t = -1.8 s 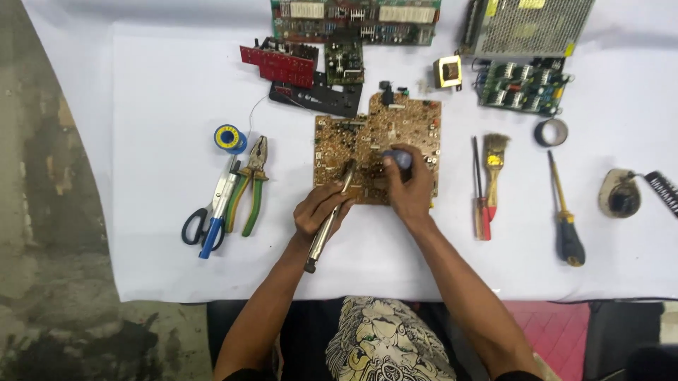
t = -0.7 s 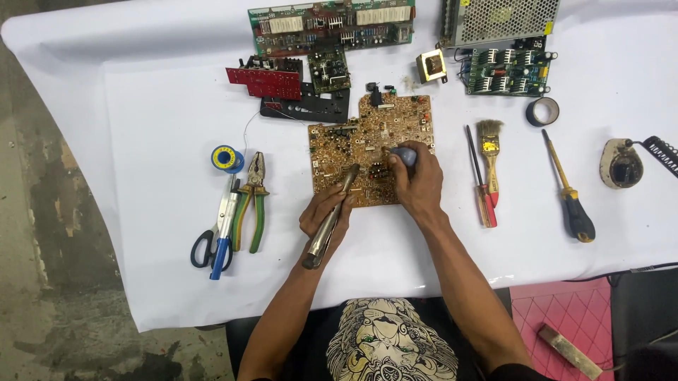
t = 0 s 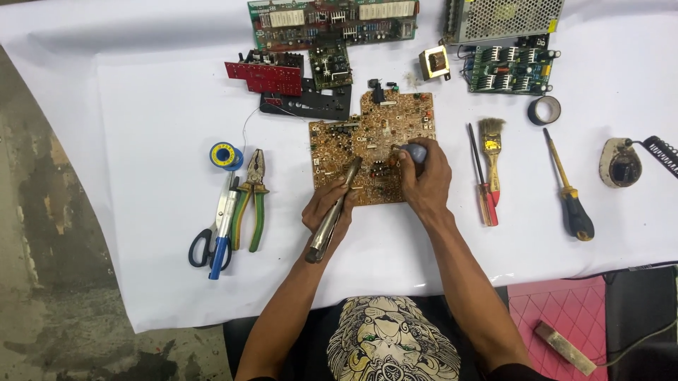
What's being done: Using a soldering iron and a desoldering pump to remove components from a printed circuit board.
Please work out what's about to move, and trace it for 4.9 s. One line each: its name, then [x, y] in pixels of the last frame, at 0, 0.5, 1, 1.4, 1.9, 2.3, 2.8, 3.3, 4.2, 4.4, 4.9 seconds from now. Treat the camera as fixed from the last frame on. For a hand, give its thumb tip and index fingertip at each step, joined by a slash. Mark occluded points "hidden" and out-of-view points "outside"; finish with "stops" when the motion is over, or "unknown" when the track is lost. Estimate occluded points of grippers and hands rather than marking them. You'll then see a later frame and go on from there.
silver metal desoldering pump: [334, 211] [334, 210] [336, 210] [336, 208] [337, 210] [337, 210] [337, 210] [344, 220] [344, 219] [342, 220] [335, 216]
blue-handled pointed tool: [412, 153] [443, 159] [441, 168] [442, 172] [438, 169] [434, 171] [430, 175] [424, 182] [428, 173] [419, 174] [387, 174]
left hand: [357, 190]/[348, 189] [359, 190]/[349, 189] [359, 192]/[349, 190] [360, 190]/[349, 187] [361, 192]/[351, 188] [360, 191]/[350, 189] [361, 191]/[350, 190] [368, 201]/[360, 199] [367, 200]/[357, 200] [363, 200]/[354, 200] [357, 194]/[348, 195]
right hand: [400, 152]/[411, 143] [433, 156]/[438, 149] [428, 165]/[438, 158] [431, 170]/[437, 163] [427, 168]/[435, 161] [423, 173]/[432, 163] [418, 177]/[428, 165] [409, 186]/[417, 174] [417, 174]/[424, 165] [409, 175]/[419, 164] [374, 181]/[384, 164]

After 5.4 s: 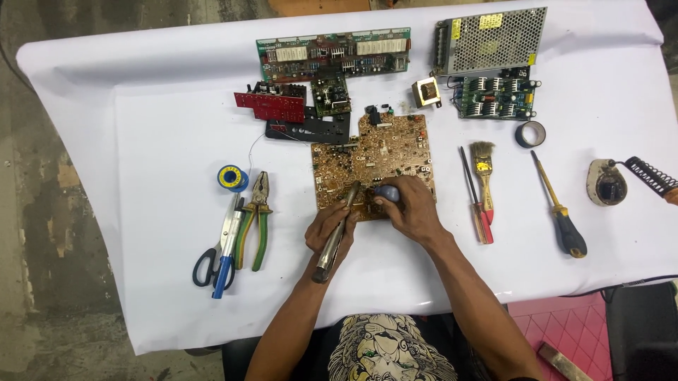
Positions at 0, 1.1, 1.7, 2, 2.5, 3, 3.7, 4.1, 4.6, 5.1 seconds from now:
silver metal desoldering pump: [337, 232] [335, 225] [336, 225] [335, 225] [326, 223] [319, 216] stops
blue-handled pointed tool: [386, 193] [381, 181] [381, 183] [378, 182] [379, 184] [375, 165] [376, 167] stops
left hand: [357, 211]/[349, 211] [356, 208]/[347, 206] [357, 206]/[348, 204] [358, 207]/[347, 205] [347, 203]/[338, 202] [340, 194]/[331, 195] stops
right hand: [376, 199]/[382, 185] [372, 188]/[378, 172] [373, 190]/[378, 174] [371, 189]/[374, 174] [371, 191]/[375, 176] [365, 172]/[369, 158] stops

